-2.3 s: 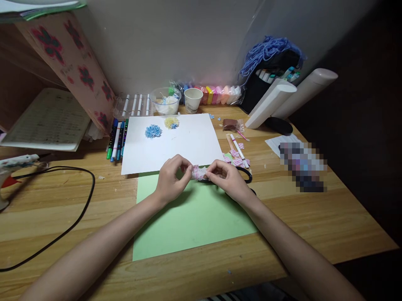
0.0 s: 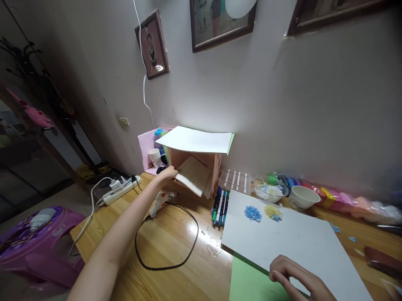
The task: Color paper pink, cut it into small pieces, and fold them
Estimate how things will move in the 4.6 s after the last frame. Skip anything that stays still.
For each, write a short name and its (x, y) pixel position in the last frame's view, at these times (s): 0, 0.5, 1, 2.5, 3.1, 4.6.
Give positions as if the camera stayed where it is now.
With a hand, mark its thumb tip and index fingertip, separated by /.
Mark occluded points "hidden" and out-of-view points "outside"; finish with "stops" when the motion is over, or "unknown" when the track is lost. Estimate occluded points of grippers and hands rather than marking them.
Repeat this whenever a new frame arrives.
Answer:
white sheet with writing: (193, 174) (193, 159) (192, 139) (229, 145) (229, 145) hidden

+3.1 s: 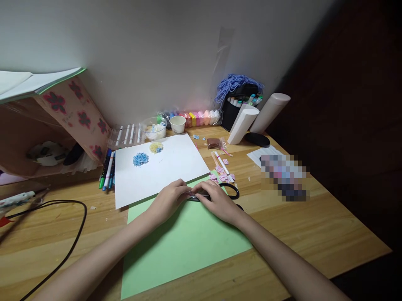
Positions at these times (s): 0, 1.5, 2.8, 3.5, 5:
bunch of pink paper pieces: (192, 195) (224, 167) hidden hidden hidden
small pink paper piece: hidden hidden (207, 185) (204, 192) (203, 194)
left hand: (190, 194)/(194, 195) (225, 159)/(221, 163) (205, 180)/(202, 181) (200, 196)/(204, 192) (202, 196)/(205, 195)
right hand: (197, 194)/(193, 194) (268, 151)/(264, 154) (210, 182)/(209, 185) (204, 191)/(205, 195) (207, 194)/(206, 195)

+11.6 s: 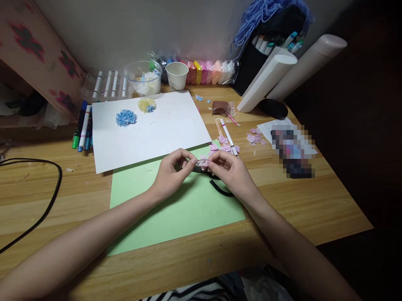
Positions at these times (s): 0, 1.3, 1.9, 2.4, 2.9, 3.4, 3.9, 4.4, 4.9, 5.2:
small pink paper piece: (207, 163) (223, 148) (223, 145) (248, 135) hidden hidden hidden hidden hidden hidden
small pink paper piece: hidden hidden hidden hidden (236, 136) (204, 159) (202, 160) stops
right hand: (205, 164)/(208, 164) (225, 149)/(223, 151) (223, 148)/(222, 149) (247, 135)/(248, 137) (237, 137)/(234, 137) (205, 156)/(208, 158) (203, 159)/(206, 160) (205, 165)/(200, 164) (204, 168)/(199, 165) (202, 166)/(202, 168)

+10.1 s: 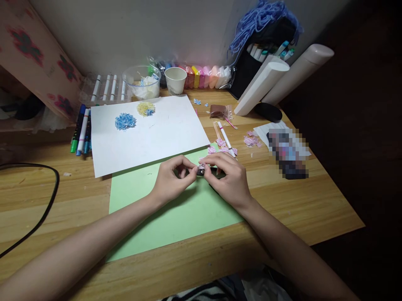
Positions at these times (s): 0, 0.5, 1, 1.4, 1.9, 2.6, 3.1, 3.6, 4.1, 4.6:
small pink paper piece: (202, 167) (207, 165) (248, 137) hidden hidden hidden hidden hidden hidden hidden
small pink paper piece: hidden hidden hidden hidden (222, 142) (201, 164) (200, 166) (198, 169) stops
left hand: (198, 169)/(194, 173) (195, 165)/(192, 169) (197, 162)/(194, 164) (195, 161)/(192, 165) (196, 163)/(193, 167) (200, 167)/(200, 170) (199, 166)/(198, 170) stops
right hand: (205, 166)/(199, 166) (206, 165)/(204, 166) (245, 141)/(244, 138) (240, 140)/(238, 141) (224, 140)/(221, 142) (202, 163)/(202, 166) (202, 164)/(202, 166) (201, 167)/(201, 170) stops

